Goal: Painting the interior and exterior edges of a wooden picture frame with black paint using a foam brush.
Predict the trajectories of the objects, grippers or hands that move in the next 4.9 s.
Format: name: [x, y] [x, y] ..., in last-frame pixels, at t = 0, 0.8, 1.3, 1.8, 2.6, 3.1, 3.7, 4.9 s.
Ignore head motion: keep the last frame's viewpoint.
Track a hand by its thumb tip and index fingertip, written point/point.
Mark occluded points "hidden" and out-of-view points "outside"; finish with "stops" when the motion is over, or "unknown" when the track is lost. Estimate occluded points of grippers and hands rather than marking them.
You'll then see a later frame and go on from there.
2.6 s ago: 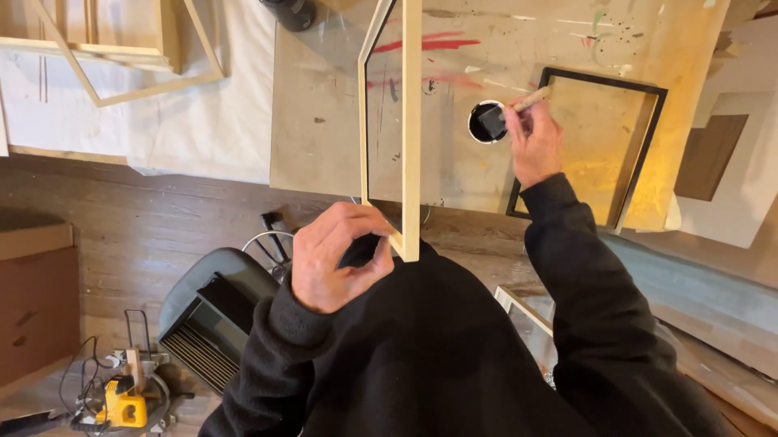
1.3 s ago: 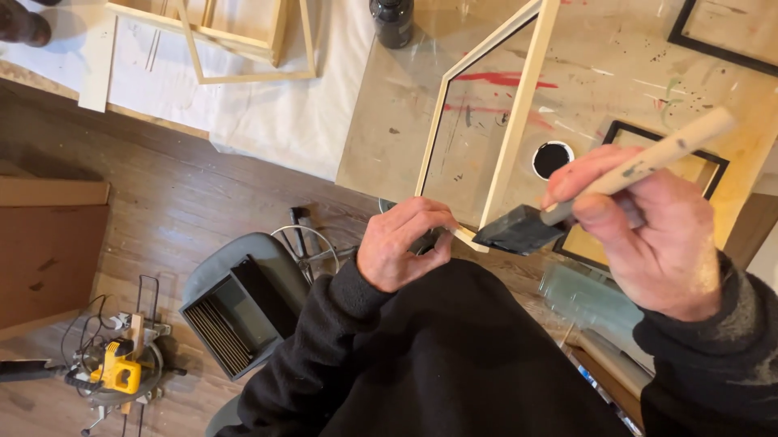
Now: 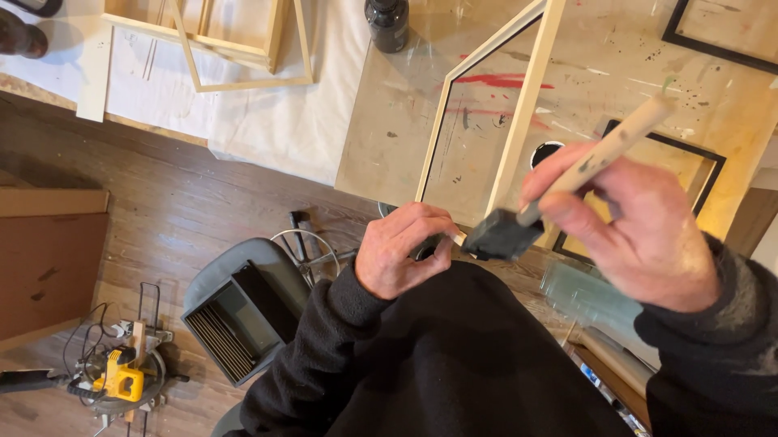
wooden picture frame, partly painted black: [489, 125] [487, 140] [475, 144] [477, 155] [476, 161] [483, 153] [487, 144] [480, 146]
foam brush with wooden handle: [565, 185] [627, 34] outside outside [692, 3] [694, 119] [581, 307] [671, 138]
left hand: [446, 242]/[451, 226] [440, 255]/[447, 240] [435, 259]/[441, 246] [437, 263]/[444, 252] [436, 267]/[443, 256] [439, 266]/[447, 254] [439, 260]/[447, 248] [444, 267]/[449, 253]
right hand: [544, 210]/[533, 194] [655, 27]/[634, 17] outside outside outside [639, 141]/[635, 127] [541, 299]/[554, 277] [665, 131]/[649, 123]

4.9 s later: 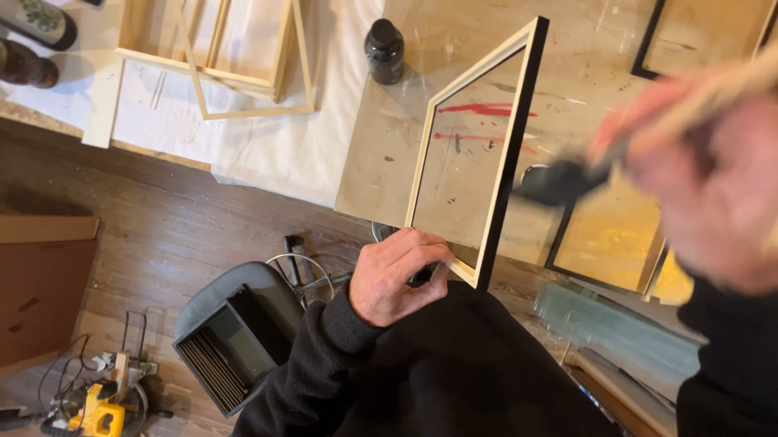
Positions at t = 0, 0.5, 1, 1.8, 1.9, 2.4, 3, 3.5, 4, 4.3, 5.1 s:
wooden picture frame, partly painted black: [474, 155] [484, 168] [483, 138] [494, 136] [496, 124] [480, 125] [487, 147] [485, 144] [481, 152] stops
foam brush with wooden handle: [638, 140] [635, 20] [727, 5] [587, 142] [597, 126] [624, 137] [573, 169] [609, 166] [569, 190] [551, 160] [559, 26]
left hand: [443, 269]/[448, 254] [445, 279]/[451, 269] [453, 258]/[454, 238] [505, 114]/[500, 98] [504, 123]/[499, 102] [491, 149]/[486, 118] [487, 159]/[485, 128] [487, 163]/[486, 132] [481, 153]/[488, 133] [459, 133]/[489, 130] [453, 128]/[489, 139]
right hand: [632, 134]/[620, 129] [692, 20]/[682, 27] outside/[739, 128] [502, 192]/[577, 146] [505, 182]/[581, 139] [568, 174]/[618, 142] [575, 168]/[576, 168] [620, 164]/[612, 165] [561, 189]/[555, 185] [542, 166]/[536, 158] [618, 5]/[602, 31]

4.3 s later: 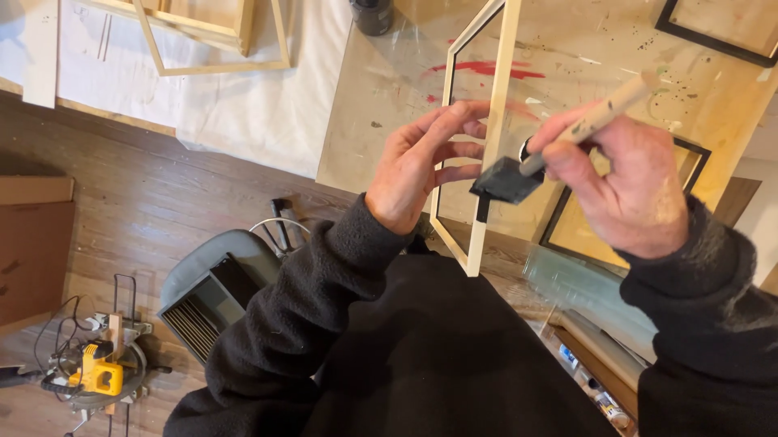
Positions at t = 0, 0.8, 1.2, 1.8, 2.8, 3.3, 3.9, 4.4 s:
wooden picture frame, partly painted black: [474, 136] [478, 130] [480, 128] [476, 120] [473, 130] stops
foam brush with wooden handle: [562, 143] outside outside outside [616, 36] [588, 99] [581, 144] [595, 126]
left hand: [455, 110]/[489, 105] [448, 103]/[489, 115] [446, 100]/[489, 116] [441, 98]/[485, 114] stops
right hand: [551, 152]/[543, 140] outside outside outside [576, 49]/[597, 14] [558, 113]/[568, 76] [567, 155]/[577, 122] [568, 132]/[571, 105]

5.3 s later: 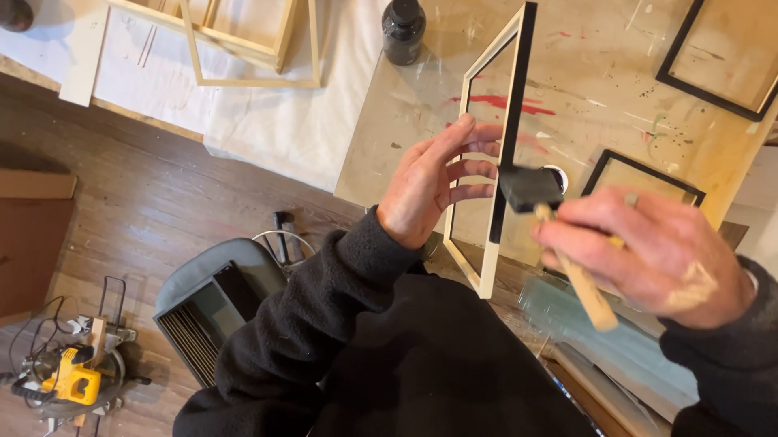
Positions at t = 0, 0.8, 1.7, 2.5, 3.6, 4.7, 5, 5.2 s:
wooden picture frame, partly painted black: [489, 151] [485, 157] [478, 160] [484, 159] [474, 163] [484, 160] [484, 161] [490, 162]
foam brush with wooden handle: [557, 240] [533, 365] [578, 288] [581, 334] [576, 365] [550, 385] [590, 290] [564, 263]
left hand: [460, 120]/[498, 133] [464, 125]/[501, 126] [454, 118]/[495, 122] [460, 115]/[502, 117] [454, 116]/[495, 115] [467, 117]/[509, 117] [468, 124]/[508, 123] [471, 128]/[511, 125]
right hand: [542, 262]/[541, 232] [538, 385]/[519, 359] [556, 293]/[589, 281] [545, 345]/[564, 321] [543, 368]/[564, 339] [532, 394]/[551, 364] [568, 289]/[576, 275] [543, 263]/[551, 250]

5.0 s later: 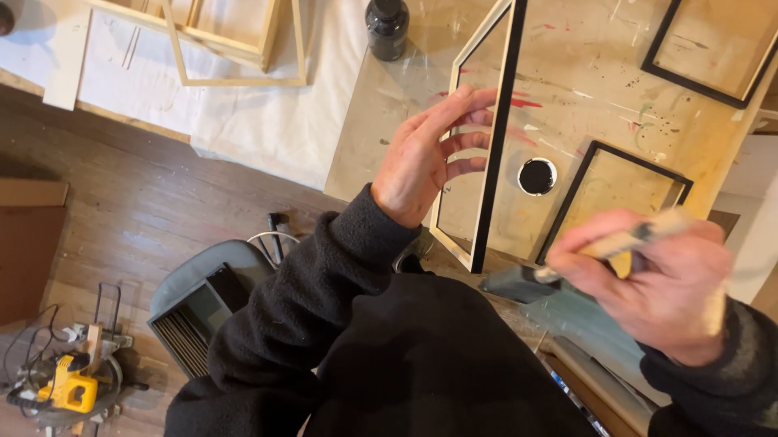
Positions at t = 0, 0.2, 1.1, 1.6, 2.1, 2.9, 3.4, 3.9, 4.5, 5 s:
wooden picture frame, partly painted black: [477, 134] [483, 135] [486, 144] [486, 149] [489, 152] [422, 134] [442, 131] [493, 80] [559, 14] [519, 88]
foam brush with wooden handle: [583, 255] [558, 231] [593, 92] outside outside [553, 69] [552, 81] [647, 11] outside outside
left hand: [460, 94]/[500, 95] [463, 98]/[503, 97] [463, 103]/[501, 106] [462, 96]/[503, 103] [465, 92]/[507, 103] [460, 66]/[502, 83] [488, 64]/[528, 79] outside/[530, 10] outside outside
right hand: [562, 254]/[569, 241] [536, 231]/[544, 219] [574, 84]/[576, 86] outside outside [476, 120]/[558, 59] [479, 125]/[556, 70] [556, 68]/[649, 2] outside outside

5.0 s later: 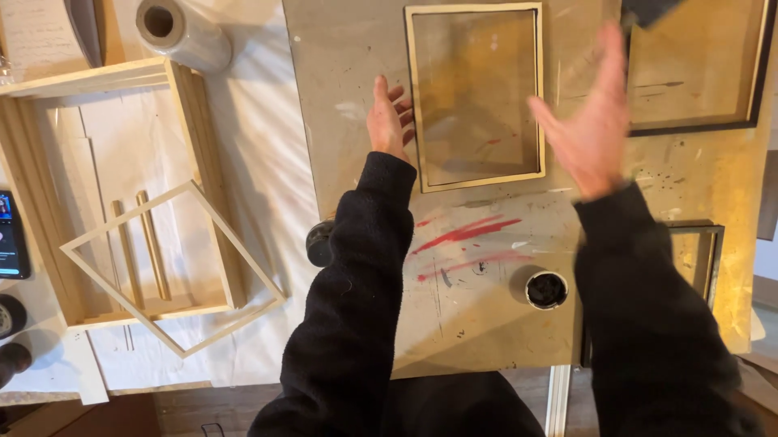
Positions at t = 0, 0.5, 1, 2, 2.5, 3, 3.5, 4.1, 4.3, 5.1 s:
foam brush with wooden handle: [638, 15] [615, 318] [576, 322] [650, 269] [601, 168] [600, 166] [587, 164] [589, 158] [603, 133] [582, 102]
left hand: [379, 79]/[403, 88] [492, 306]/[471, 263] [548, 337]/[516, 300] [523, 312]/[509, 277] [513, 265]/[507, 233] stops
right hand: [537, 101]/[619, 33] [616, 312]/[615, 308] [571, 320]/[579, 317] [662, 258]/[653, 260] [593, 165]/[592, 171] [590, 164]/[588, 167] [581, 162]/[581, 167] [582, 157]/[581, 159] [593, 137]/[592, 142] [573, 106]/[573, 109]

